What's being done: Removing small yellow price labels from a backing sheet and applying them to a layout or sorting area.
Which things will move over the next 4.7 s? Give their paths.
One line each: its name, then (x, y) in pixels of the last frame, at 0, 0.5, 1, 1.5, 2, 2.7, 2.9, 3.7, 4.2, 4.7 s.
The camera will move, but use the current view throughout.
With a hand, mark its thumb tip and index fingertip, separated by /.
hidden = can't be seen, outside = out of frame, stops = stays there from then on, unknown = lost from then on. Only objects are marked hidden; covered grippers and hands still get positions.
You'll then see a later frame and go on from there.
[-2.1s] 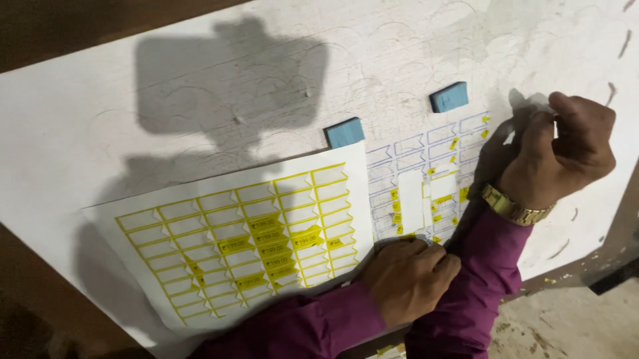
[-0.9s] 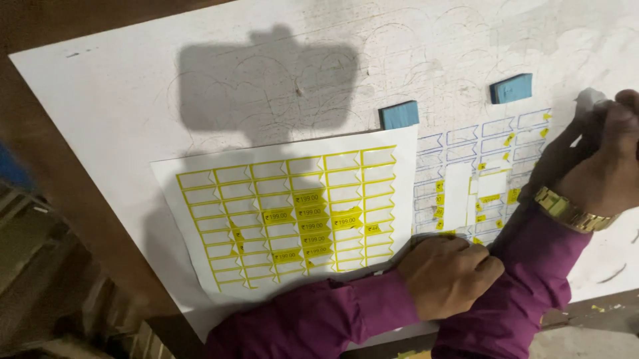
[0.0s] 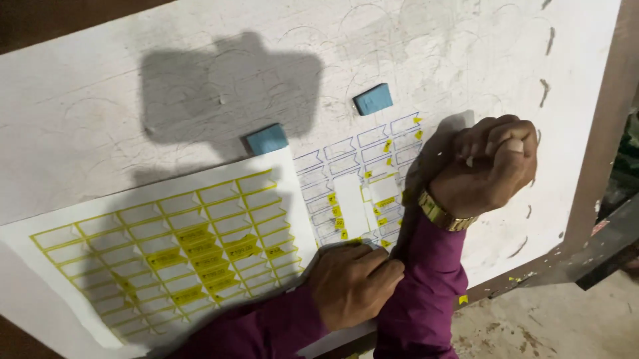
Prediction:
right hand: (516, 143)/(491, 155) (520, 127)/(476, 144) (478, 104)/(490, 89) (468, 113)/(479, 99) (416, 177)/(411, 163) (388, 181)/(382, 167) (392, 171)/(391, 160) (392, 182)/(386, 167) (387, 190)/(376, 171) (389, 180)/(378, 172)

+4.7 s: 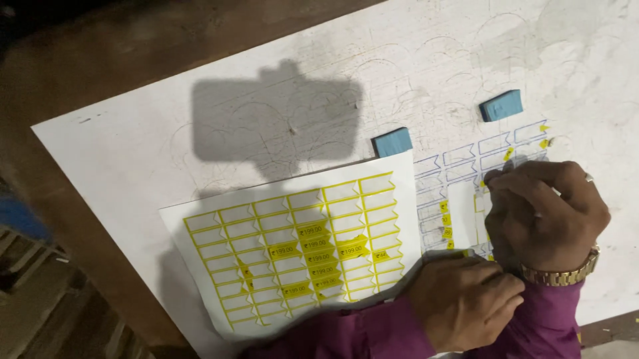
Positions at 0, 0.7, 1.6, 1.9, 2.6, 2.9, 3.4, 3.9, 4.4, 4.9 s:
small white sticker scrap: hidden hidden (522, 200) (514, 188) (535, 193) (551, 195) (578, 198) (607, 202) (555, 201) (632, 236)
left hand: (521, 305)/(508, 297) (526, 310)/(513, 302) (525, 305)/(519, 294) (524, 303)/(515, 294) (523, 301)/(518, 291) (524, 301)/(519, 289) (526, 301)/(521, 291) (526, 301)/(524, 290) (527, 299)/(525, 286) (523, 292)/(526, 282)
right hand: (509, 191)/(500, 182) (526, 193)/(526, 191) (541, 195)/(538, 178) (522, 192)/(520, 182) (545, 185)/(549, 183) (538, 184)/(610, 144) (546, 182)/(627, 143) (632, 207)/outside (595, 193)/(631, 145) outside

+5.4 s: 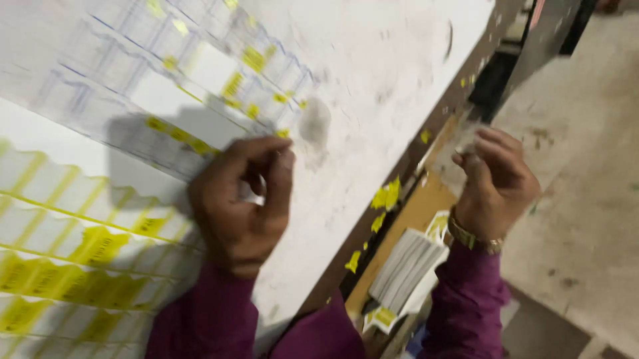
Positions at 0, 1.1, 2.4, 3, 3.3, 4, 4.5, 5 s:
small white sticker scrap: (465, 150) (430, 182) hidden hidden hidden hidden hidden hidden
small yellow label scrap: hidden hidden hidden hidden hidden (369, 130) outside outside
left hand: (286, 155)/(282, 146) (275, 158)/(268, 145) (337, 196)/(336, 182) (355, 238)/(353, 233) (337, 227)/(332, 222) (277, 203)/(287, 184) (228, 179)/(216, 136) (208, 169)/(173, 105)
right hand: (474, 153)/(479, 145) (422, 194)/(427, 187) (408, 198)/(411, 204) (365, 222)/(374, 218) (354, 225)/(368, 216) (316, 187)/(370, 126) (213, 71)/outside (186, 64)/outside

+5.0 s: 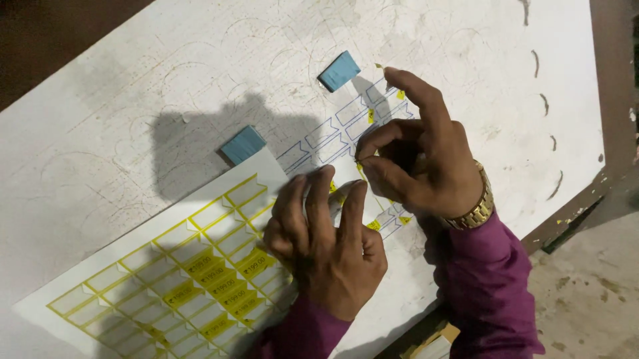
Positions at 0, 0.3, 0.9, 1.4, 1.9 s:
left hand: (354, 227)/(359, 182) (354, 228)/(361, 176) (352, 227)/(359, 175) (352, 226)/(356, 170) (355, 228)/(352, 168)
right hand: (374, 159)/(393, 74) (373, 156)/(394, 72) (366, 151)/(383, 68) (363, 153)/(382, 74) (357, 151)/(382, 67)

